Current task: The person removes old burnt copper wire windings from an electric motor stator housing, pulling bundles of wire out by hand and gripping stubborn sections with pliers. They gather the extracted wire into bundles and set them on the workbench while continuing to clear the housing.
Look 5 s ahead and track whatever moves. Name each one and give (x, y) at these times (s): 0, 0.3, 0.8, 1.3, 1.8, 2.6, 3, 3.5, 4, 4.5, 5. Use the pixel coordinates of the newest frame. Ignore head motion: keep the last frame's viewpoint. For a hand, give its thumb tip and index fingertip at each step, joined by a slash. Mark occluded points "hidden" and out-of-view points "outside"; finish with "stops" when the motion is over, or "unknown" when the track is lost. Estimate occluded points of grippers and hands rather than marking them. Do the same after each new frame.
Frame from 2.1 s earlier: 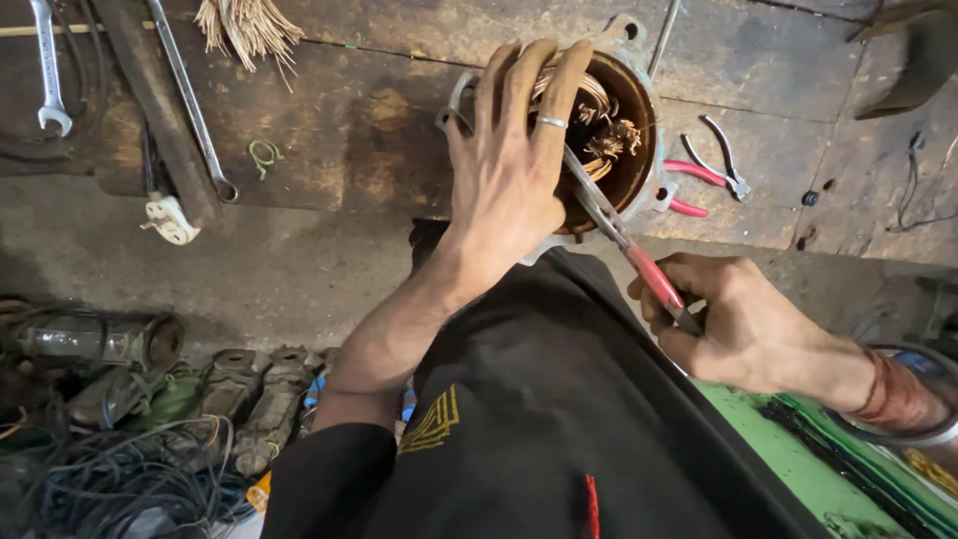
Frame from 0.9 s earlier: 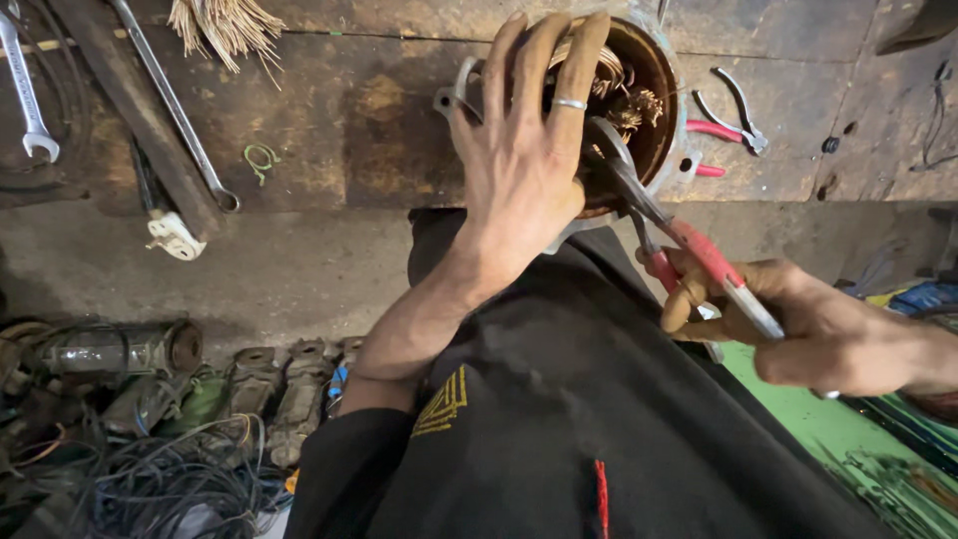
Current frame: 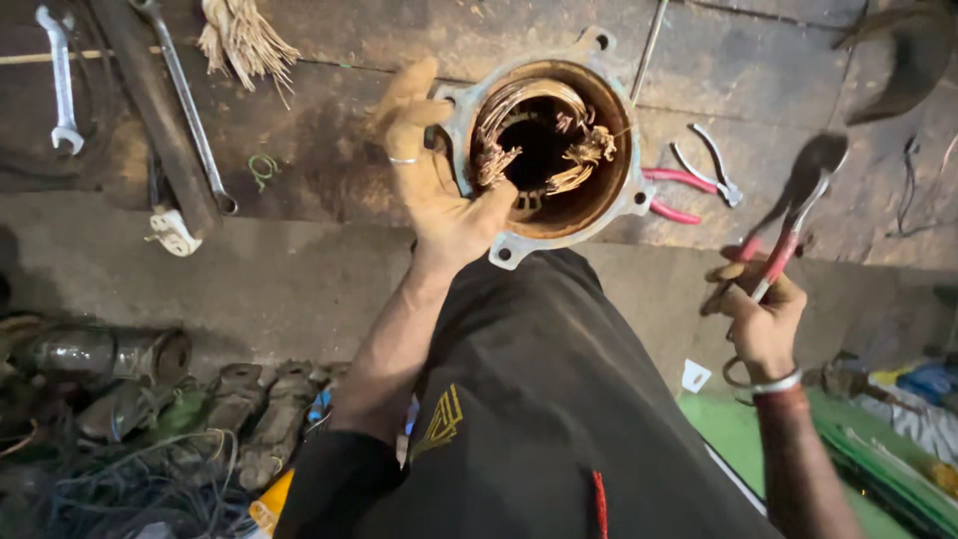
long curved-jaw pliers with worn red grips: (786, 240) (760, 219) (756, 187) stops
left hand: (505, 170)/(451, 116) (504, 163)/(428, 77) (512, 157)/(467, 46) (513, 157)/(479, 86) (514, 164)/(511, 77) (508, 167)/(506, 101) (514, 175)/(501, 91) (506, 164)/(516, 95) (509, 176)/(520, 114) (514, 173)/(512, 86) (506, 170)/(517, 102)
right hand: (729, 294)/(720, 268) (726, 250)/(731, 235) (639, 187)/(710, 125) (568, 156)/(527, 45) (553, 171)/(555, 60) (567, 141)/(546, 90) (558, 144)/(526, 84) (557, 134)/(524, 89) (561, 143)/(528, 109) (547, 141)/(532, 92) (554, 142)/(533, 91)

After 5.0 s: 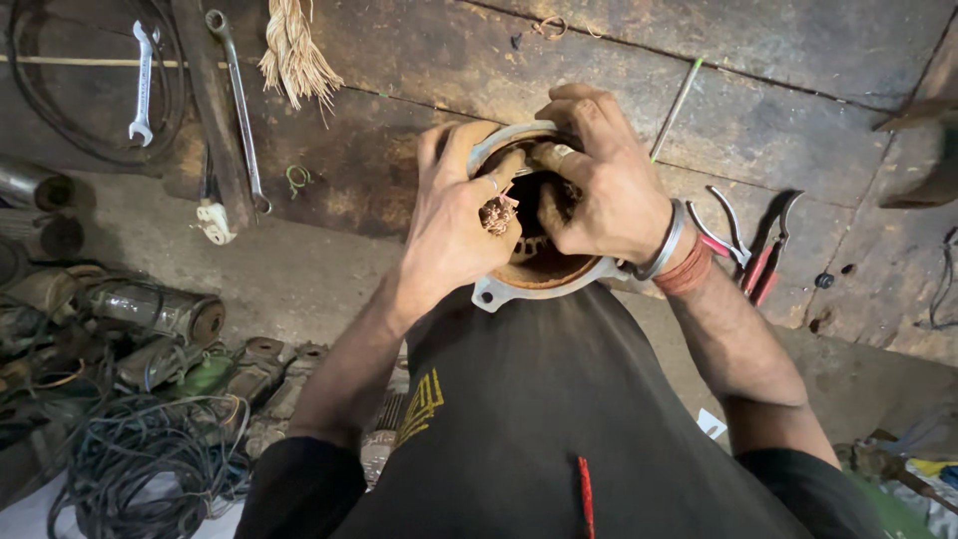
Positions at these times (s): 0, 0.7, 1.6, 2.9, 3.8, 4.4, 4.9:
metal motor stator housing with copper windings: (542, 210) (533, 212) (538, 208) (545, 181) (543, 180) (529, 175) (542, 177)
left hand: (504, 217)/(520, 158) (525, 246)/(509, 162) (503, 173)/(512, 131) (538, 253)/(515, 134) (528, 246)/(563, 127) (590, 265)/(572, 201) (631, 255)/(594, 162)
right hand: (551, 199)/(536, 151) (540, 165)/(538, 151) (568, 224)/(584, 189) (679, 125)/(692, 95) (644, 178)/(651, 162) (595, 228)/(606, 209) (728, 169)/(683, 121)

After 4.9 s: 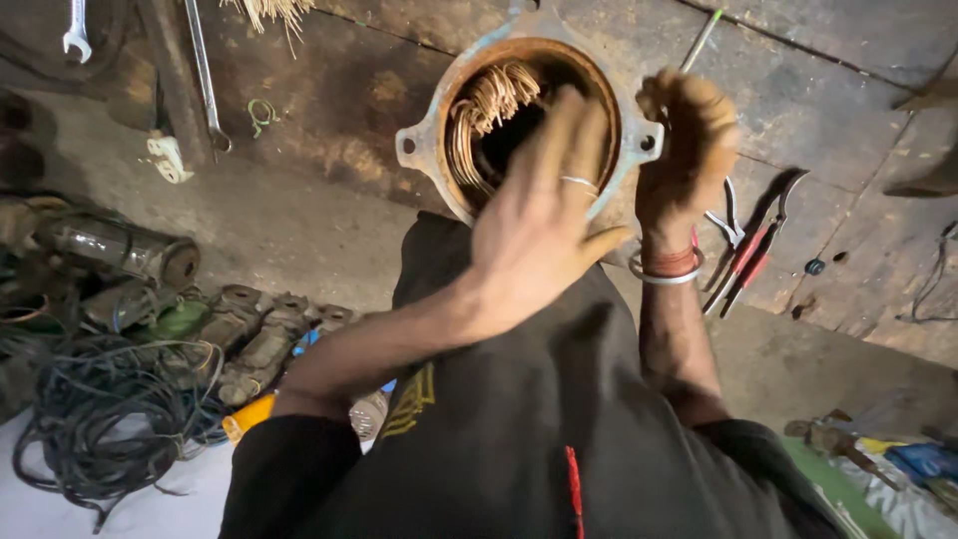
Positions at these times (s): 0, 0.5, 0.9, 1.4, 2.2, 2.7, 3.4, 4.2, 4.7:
metal motor stator housing with copper windings: (530, 132) (487, 147) (372, 147) (355, 198) (580, 151) (510, 137) (501, 151) (506, 116) (498, 117)
left hand: (620, 227)/(588, 118) (561, 243)/(566, 204) (415, 239)/(366, 209) (319, 264)/(276, 257) (470, 100)/(458, 75) (357, 193)/(324, 156) (488, 269)/(449, 180) (492, 198)/(513, 89) (490, 168)/(482, 114)
right hand: (736, 139)/(693, 79) (706, 197)/(592, 106) (430, 279)/(328, 143) (470, 148)/(454, 142) (616, 214)/(633, 176) (427, 264)/(486, 220) (552, 188)/(650, 114) (518, 212)/(510, 12) (522, 166)/(511, 58)

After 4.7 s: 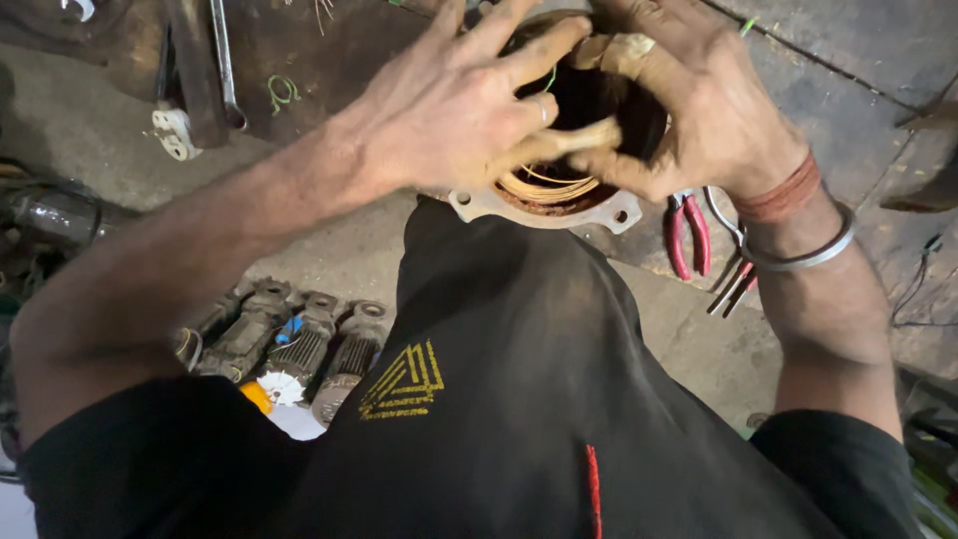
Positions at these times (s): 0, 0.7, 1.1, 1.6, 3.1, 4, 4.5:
left hand: (538, 163)/(534, 108) (538, 147)/(527, 83) (529, 105)/(536, 72) (534, 90)/(566, 56) (586, 142)/(556, 120) (558, 172)/(546, 127) (544, 153)/(531, 124)
right hand: (580, 163)/(586, 54) (593, 148)/(590, 58) (602, 134)/(596, 67) (574, 126)/(579, 52) (601, 164)/(619, 154) (595, 175)/(607, 144) (542, 157)/(567, 137)

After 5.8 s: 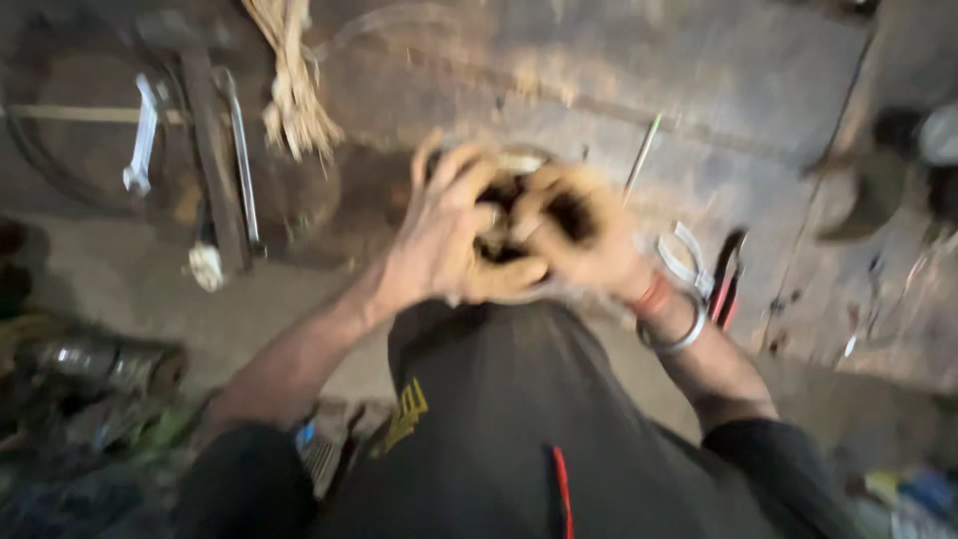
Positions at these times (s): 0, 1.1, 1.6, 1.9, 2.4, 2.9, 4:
combination pliers with bright red handles: hidden (642, 266) (627, 306) (623, 295) (602, 283) (608, 278) (615, 287)
left hand: (530, 279)/(499, 232) (564, 232)/(531, 196) (545, 232)/(549, 213) (545, 231)/(545, 211) (544, 244)/(536, 225) (545, 257)/(534, 238) (539, 274)/(532, 264)
right hand: (538, 218)/(543, 188) (624, 289)/(642, 269) (667, 395)/(626, 347) (710, 372)/(621, 348) (684, 344)/(599, 327) (634, 340)/(603, 303) (667, 314)/(652, 307)

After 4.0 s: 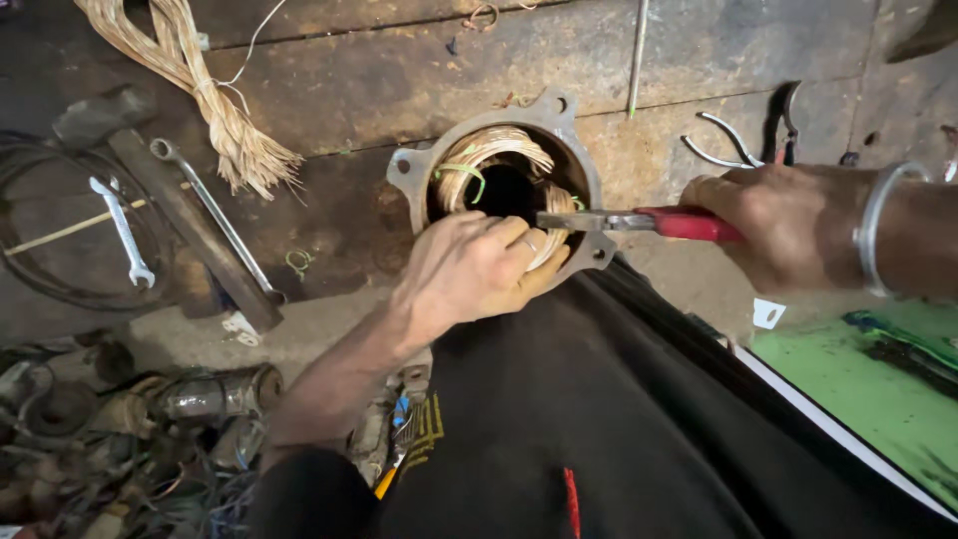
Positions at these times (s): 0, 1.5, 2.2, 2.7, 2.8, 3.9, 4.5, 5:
metal motor stator housing with copper windings: (506, 192) (502, 201) (500, 202) (515, 198) (512, 197) (499, 195) (483, 214) (460, 240)
combination pliers with bright red handles: (647, 222) (643, 220) (645, 211) (679, 187) (681, 188) (611, 220) (586, 277) (569, 317)
left hand: (554, 255)/(543, 248) (590, 197)/(546, 201) (601, 202)/(543, 187) (607, 245)/(559, 244) (605, 249)/(559, 247) (599, 240)/(547, 266) (553, 283)/(487, 298) (528, 284)/(468, 284)
right hand: (714, 244)/(694, 237) (766, 238)/(666, 277) (690, 249)/(670, 271) (765, 244)/(764, 235) (761, 225)/(768, 209) (627, 241)/(609, 200) (635, 304)/(613, 310) (669, 374)/(583, 371)

